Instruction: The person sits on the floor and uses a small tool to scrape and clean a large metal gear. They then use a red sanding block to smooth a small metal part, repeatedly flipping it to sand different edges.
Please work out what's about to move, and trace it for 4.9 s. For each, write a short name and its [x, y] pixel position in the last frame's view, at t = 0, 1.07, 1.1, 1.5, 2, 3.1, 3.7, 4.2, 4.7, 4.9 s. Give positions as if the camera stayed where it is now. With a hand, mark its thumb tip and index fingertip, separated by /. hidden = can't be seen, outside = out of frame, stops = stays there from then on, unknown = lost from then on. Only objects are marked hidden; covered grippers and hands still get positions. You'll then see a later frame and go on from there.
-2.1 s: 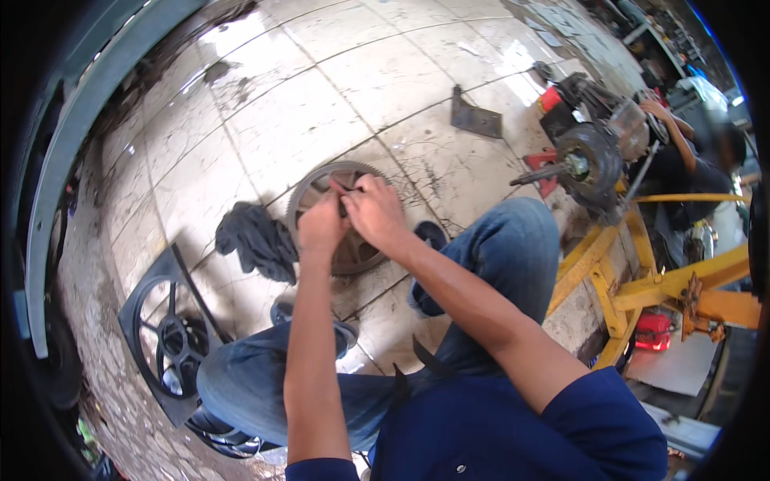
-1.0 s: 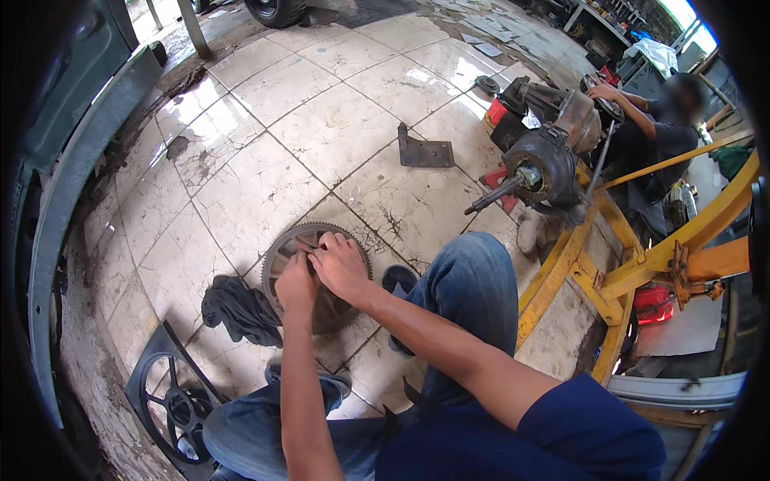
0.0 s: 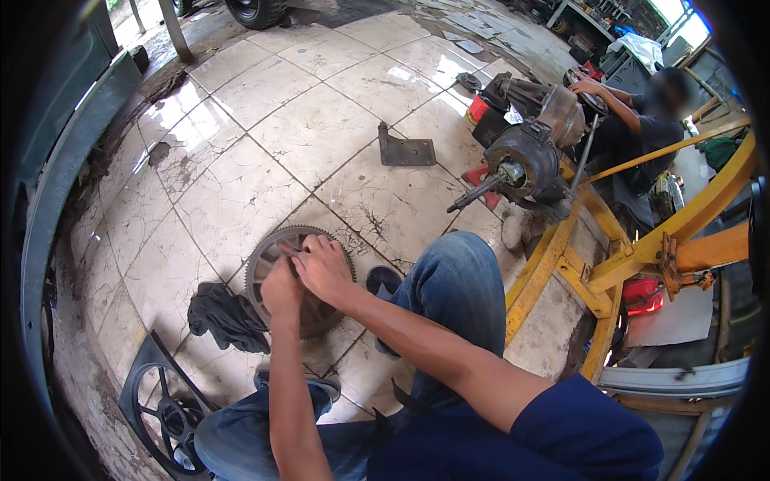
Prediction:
red sandpaper piece: [288, 249] [289, 249] [286, 249] [299, 243] [296, 243] [294, 246] [289, 246] [292, 245] [294, 243] [303, 222]
left hand: [298, 267]/[290, 261] [301, 267]/[292, 266] [297, 266]/[288, 266] [308, 265]/[299, 262] [306, 271]/[294, 260] [311, 270]/[299, 258] [301, 265]/[290, 258] [302, 269]/[293, 260] [305, 262]/[290, 253] [300, 261]/[276, 253]
right hand: [295, 263]/[302, 262] [299, 261]/[305, 261] [296, 261]/[303, 262] [306, 256]/[310, 257] [303, 255]/[309, 254] [301, 257]/[307, 253] [298, 258]/[303, 253] [302, 256]/[307, 252] [301, 255]/[307, 250] [307, 238]/[311, 230]

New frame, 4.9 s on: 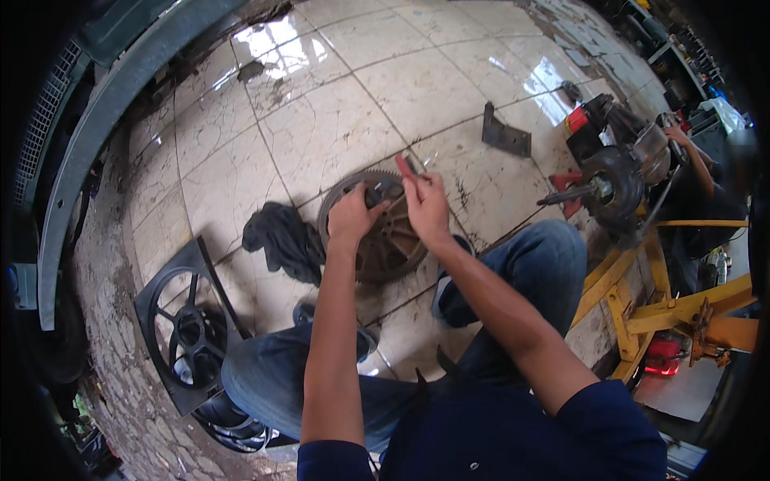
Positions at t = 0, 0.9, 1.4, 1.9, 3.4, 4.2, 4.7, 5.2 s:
red sandpaper piece: [407, 166] [386, 188] [381, 184] [378, 185] [382, 189] [387, 186] hidden hidden
left hand: [388, 204]/[364, 189] [385, 210]/[368, 191] [384, 213]/[369, 193] [374, 213]/[362, 192] [384, 217]/[375, 202] stops
right hand: [407, 182]/[410, 177] [391, 208]/[389, 193] [386, 203]/[388, 194] [385, 206]/[386, 199] [390, 203]/[394, 197] [379, 209]/[391, 199] [384, 199]/[397, 202] [386, 199]/[398, 202]

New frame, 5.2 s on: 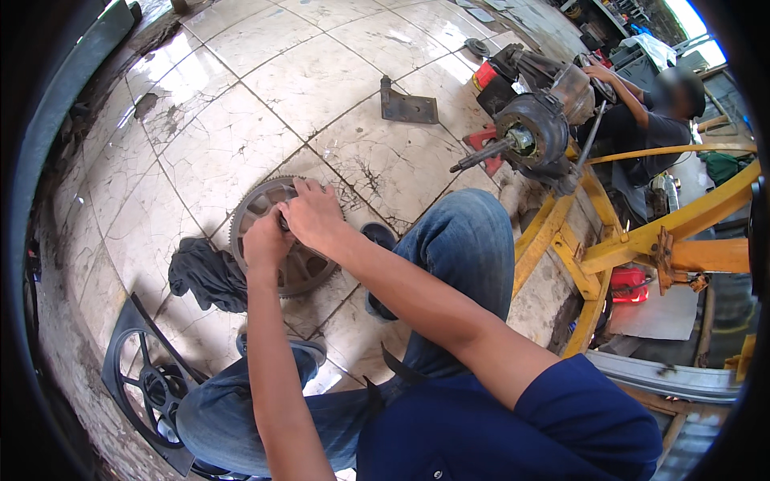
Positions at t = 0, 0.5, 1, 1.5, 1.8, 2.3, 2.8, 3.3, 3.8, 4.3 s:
red sandpaper piece: hidden hidden hidden hidden hidden [290, 196] hidden hidden hidden [274, 165]
left hand: [292, 231]/[282, 212] [294, 235]/[283, 213] [300, 232]/[289, 216] [293, 230]/[281, 212] [290, 231]/[279, 210] [296, 237]/[279, 216] [295, 237]/[284, 213] [291, 235]/[279, 213] [288, 236]/[277, 213] [291, 220]/[266, 209]
right hand: [283, 211]/[300, 209] [286, 210]/[304, 212] [290, 206]/[307, 208] [285, 208]/[303, 209] [281, 212]/[300, 211] [284, 205]/[298, 207] [286, 211]/[303, 211] [281, 210]/[299, 210] [281, 215]/[300, 214] [283, 167]/[293, 173]

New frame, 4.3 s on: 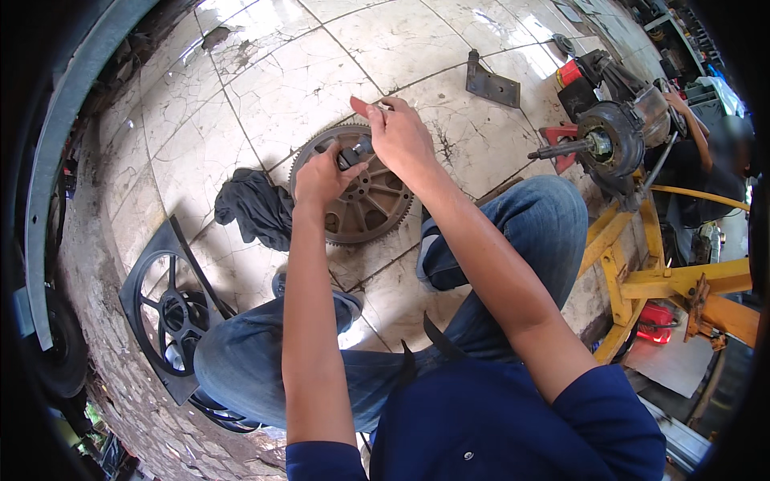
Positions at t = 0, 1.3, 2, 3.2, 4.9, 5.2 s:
red sandpaper piece: [362, 107] [370, 178] [375, 178] [370, 173] [370, 99] [365, 96]
metal bracket plate with pin: [353, 155] [361, 160] [371, 158] [355, 150] [344, 188] [343, 195]
left hand: [365, 167]/[340, 151] [360, 157]/[348, 155] [361, 146]/[350, 152] [336, 137]/[330, 143] [308, 164]/[304, 173] [304, 185]/[290, 198]
right hand: [373, 110]/[379, 120] [385, 163]/[364, 158] [391, 165]/[371, 163] [393, 161]/[378, 173] [379, 106]/[403, 125] [381, 104]/[403, 122]

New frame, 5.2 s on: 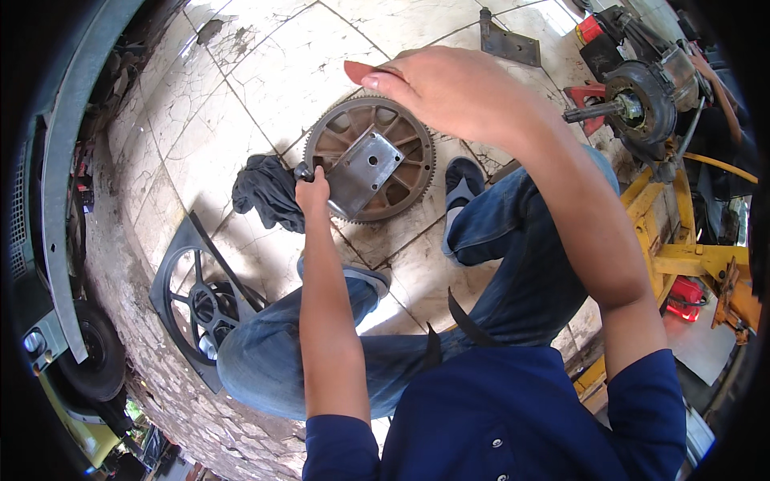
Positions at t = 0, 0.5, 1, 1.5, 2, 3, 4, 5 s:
red sandpaper piece: [359, 72] [357, 99] [445, 56] [471, 39] [465, 34] [473, 102] [483, 143] [477, 95]
metal bracket plate with pin: [360, 172] [377, 169] stops
dark metal bracket plate with pin: [510, 46] [510, 46] [510, 46] [510, 46] [514, 46] [441, 71] [447, 67] [401, 141]
black rubber bushing: hidden hidden [483, 21] [483, 21] [483, 21] [415, 128] [419, 121] [361, 182]
left hand: [320, 165]/[308, 179] [341, 165]/[325, 178] [306, 166]/[303, 169] [365, 137]/[368, 132] [364, 144]/[367, 141] [419, 132]/[413, 107] [430, 115]/[419, 101] [354, 192]/[351, 170]
right hand: [375, 79]/[407, 95] [377, 109]/[401, 109] [450, 44]/[462, 62] [474, 35]/[477, 42] [470, 30]/[471, 38] [492, 94]/[474, 104] [508, 140]/[486, 145] [500, 98]/[490, 99]

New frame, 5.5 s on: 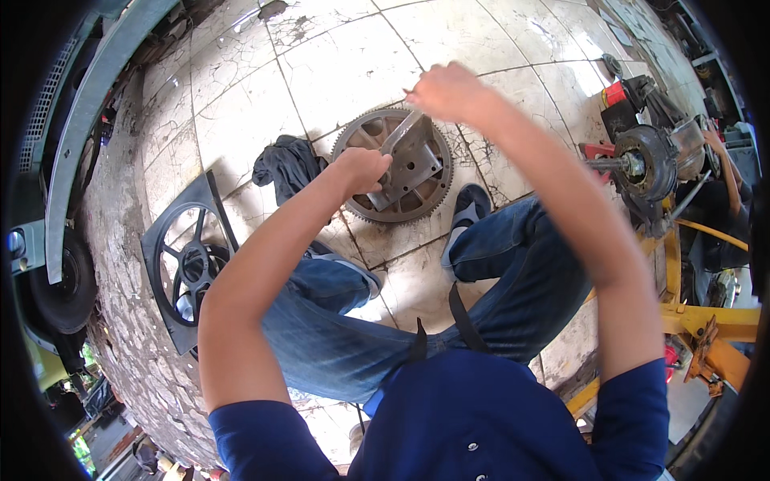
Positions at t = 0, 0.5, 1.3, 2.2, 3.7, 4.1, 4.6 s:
red sandpaper piece: [410, 94] [363, 159] [381, 98] [418, 70] [355, 39] [356, 48] [347, 41]
dark metal bracket plate with pin: [410, 160] [402, 197] [410, 177] stops
black rubber bushing: [384, 177] [380, 205] [322, 142] [370, 176] [332, 95] [357, 92] [375, 87]
left hand: [375, 187]/[377, 166] [380, 216]/[378, 196] [336, 151]/[331, 125] [387, 174]/[377, 160] [353, 79]/[346, 83] [365, 82]/[353, 74] [373, 79]/[357, 72]
right hand: [411, 100]/[431, 100] [373, 167]/[371, 157] [389, 102]/[385, 105] [422, 58]/[424, 67] [382, 44]/[364, 46] [375, 63]/[363, 52] [372, 74]/[360, 46]

